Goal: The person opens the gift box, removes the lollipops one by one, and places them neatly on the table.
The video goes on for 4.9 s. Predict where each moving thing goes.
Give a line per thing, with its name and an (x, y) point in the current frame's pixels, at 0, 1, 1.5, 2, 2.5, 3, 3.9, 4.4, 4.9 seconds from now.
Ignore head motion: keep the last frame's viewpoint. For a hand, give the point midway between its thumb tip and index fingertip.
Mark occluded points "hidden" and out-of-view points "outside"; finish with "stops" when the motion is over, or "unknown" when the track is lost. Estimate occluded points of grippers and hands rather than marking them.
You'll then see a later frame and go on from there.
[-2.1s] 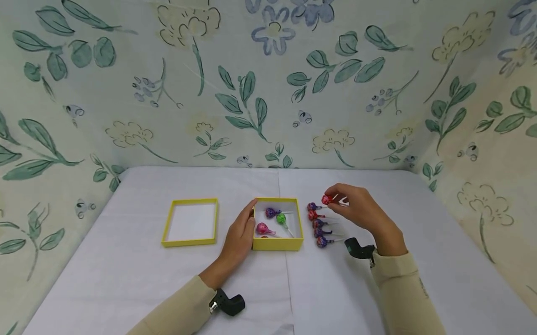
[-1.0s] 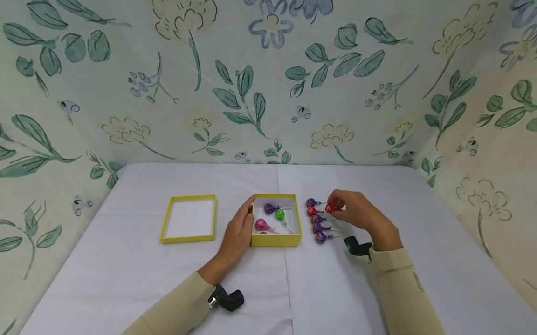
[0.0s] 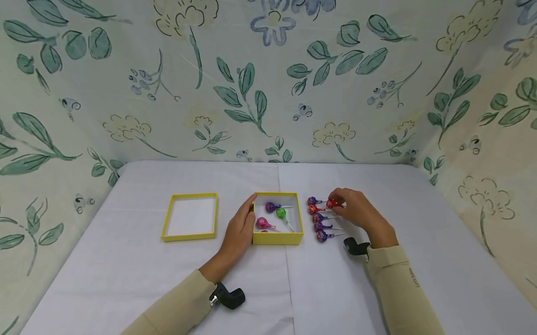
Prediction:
right hand: (334, 206) (335, 204) (332, 204) (327, 202) (313, 204) (296, 207) (264, 214) (263, 219) (265, 224)

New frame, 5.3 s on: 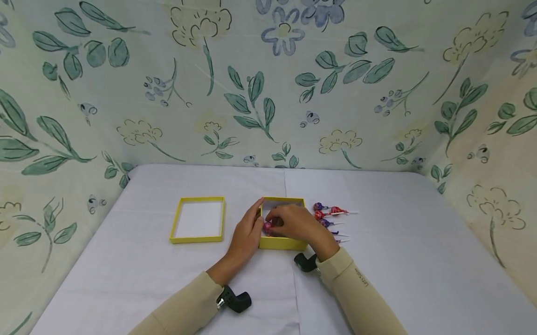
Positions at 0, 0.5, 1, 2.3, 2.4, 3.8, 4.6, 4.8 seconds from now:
pink lollipop: (268, 226) (268, 226) (268, 225) (271, 215) (271, 213) (312, 199) (337, 204) (338, 205)
right hand: (271, 229) (272, 230) (272, 227) (275, 218) (275, 217) (315, 203) (342, 206) (344, 208)

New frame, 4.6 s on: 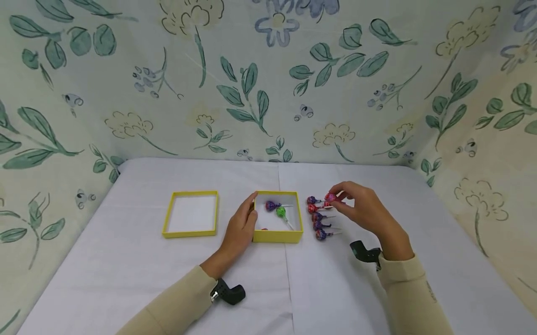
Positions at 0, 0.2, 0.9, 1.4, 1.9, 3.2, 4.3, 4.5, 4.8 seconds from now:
pink lollipop: (331, 198) (332, 199) (334, 205) (335, 208) (332, 210) (331, 210) hidden hidden hidden
right hand: (336, 200) (337, 202) (339, 207) (338, 210) (336, 212) (339, 211) (327, 208) (323, 208) (307, 206)

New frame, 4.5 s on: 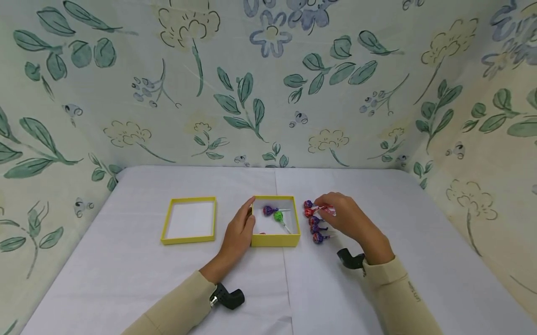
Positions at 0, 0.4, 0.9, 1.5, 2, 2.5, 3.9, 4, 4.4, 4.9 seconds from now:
right hand: (318, 211) (303, 209) (289, 206) (281, 211) (279, 215) (280, 218) stops

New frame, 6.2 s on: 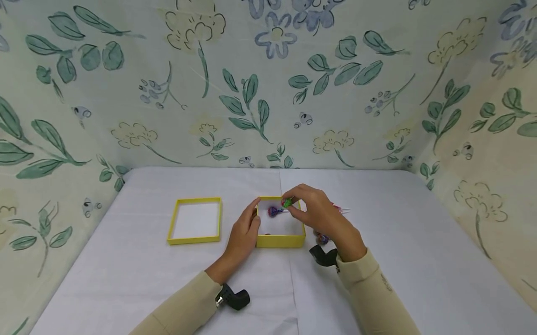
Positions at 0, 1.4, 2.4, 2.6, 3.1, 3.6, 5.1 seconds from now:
green lollipop: (287, 204) (313, 196) (332, 209) (335, 211) (338, 216) (339, 218) (337, 222)
right hand: (290, 205) (312, 199) (332, 211) (334, 214) (337, 220) (338, 222) (336, 227)

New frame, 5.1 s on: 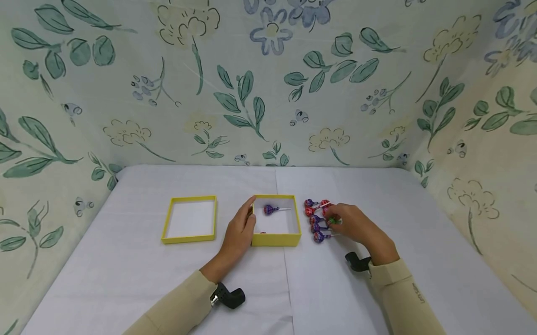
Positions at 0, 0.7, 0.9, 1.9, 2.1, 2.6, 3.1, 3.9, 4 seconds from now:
right hand: (332, 225) (332, 223) (329, 223) (306, 214) (299, 212) (276, 210) (272, 211) stops

